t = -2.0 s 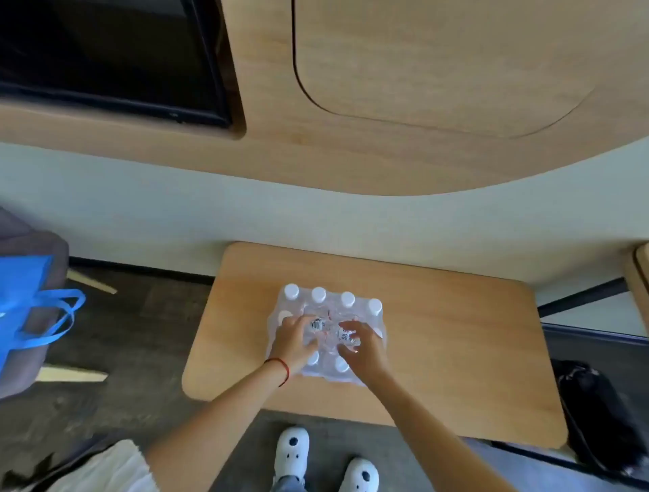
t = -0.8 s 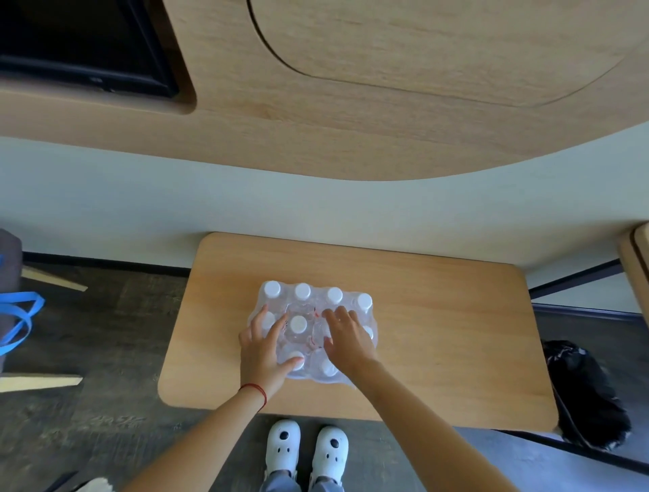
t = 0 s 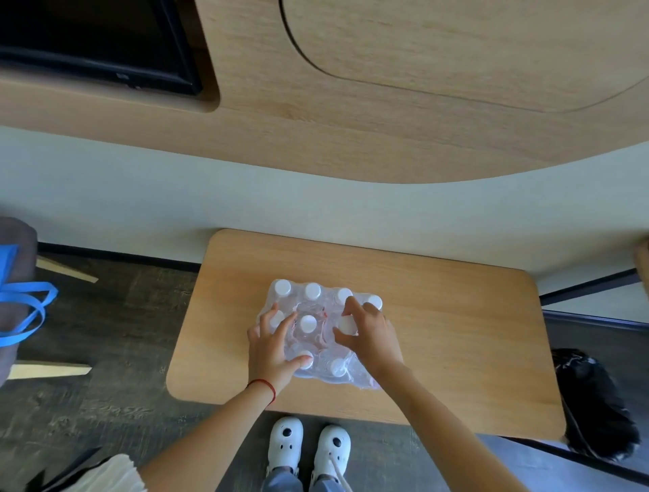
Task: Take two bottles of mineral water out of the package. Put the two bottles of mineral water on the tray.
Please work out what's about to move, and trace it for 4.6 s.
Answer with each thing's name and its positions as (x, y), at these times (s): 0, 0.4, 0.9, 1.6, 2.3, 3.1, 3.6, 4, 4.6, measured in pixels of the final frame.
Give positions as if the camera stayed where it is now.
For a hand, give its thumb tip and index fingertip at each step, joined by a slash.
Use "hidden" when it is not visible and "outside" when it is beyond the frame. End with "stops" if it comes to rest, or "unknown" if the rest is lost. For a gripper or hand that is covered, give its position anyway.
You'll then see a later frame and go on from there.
clear water bottle with white cap: (345, 329) (354, 328) (274, 332) (268, 339) (323, 325) outside outside outside outside
clear water bottle with white cap: (308, 328) (308, 328) (308, 328) (308, 328) (486, 397) hidden hidden hidden outside
left hand: (310, 355)/(296, 310) (346, 375)/(335, 285) (297, 351)/(301, 310) (291, 356)/(292, 318) (357, 356)/(363, 315) unknown
right hand: (334, 327)/(347, 315) (345, 292)/(381, 280) (335, 294)/(331, 292) (302, 331)/(306, 314) (566, 270)/(501, 260) unknown

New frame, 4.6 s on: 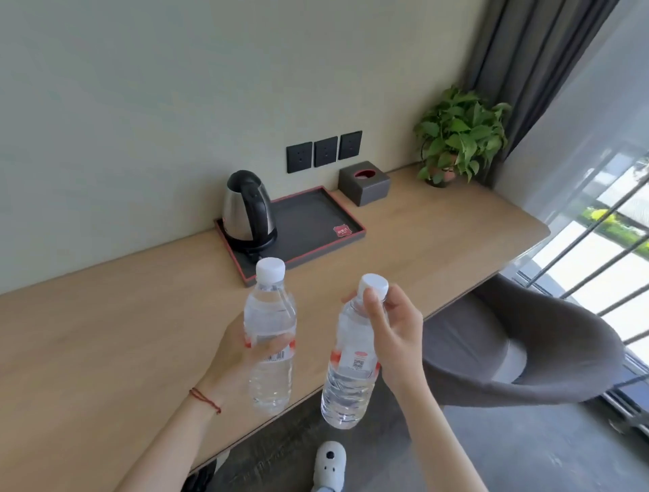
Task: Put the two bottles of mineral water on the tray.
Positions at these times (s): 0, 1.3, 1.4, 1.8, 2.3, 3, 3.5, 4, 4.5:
clear water bottle with white cap: (270, 337) (334, 252) (335, 252) (341, 243) (341, 242) (339, 240) (339, 241) (340, 235) (309, 178)
clear water bottle with white cap: (355, 353) (386, 199) (387, 200) (382, 212) (355, 174) (323, 163) (318, 161) (321, 160) (327, 156)
left hand: (291, 342)/(288, 321) (352, 257)/(332, 244) (352, 257)/(331, 244) (357, 244)/(340, 224) (353, 232)/(345, 230) (353, 233)/(343, 230) (353, 235)/(343, 230) (350, 232)/(346, 223) (307, 154)/(298, 157)
right hand: (364, 287)/(355, 297) (368, 217)/(364, 214) (368, 220)/(363, 217) (358, 226)/(362, 217) (337, 173)/(349, 170) (313, 158)/(310, 155) (311, 153)/(304, 150) (316, 152)/(308, 149) (318, 154)/(312, 151)

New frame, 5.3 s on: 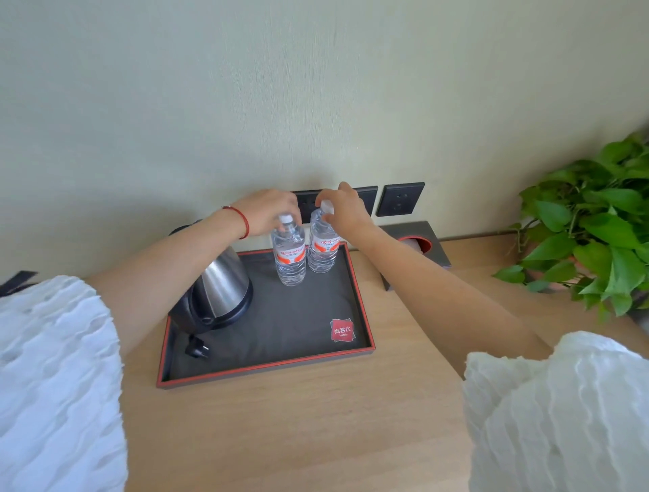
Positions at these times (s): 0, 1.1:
left hand: (281, 227)/(296, 225) (294, 220)/(290, 211)

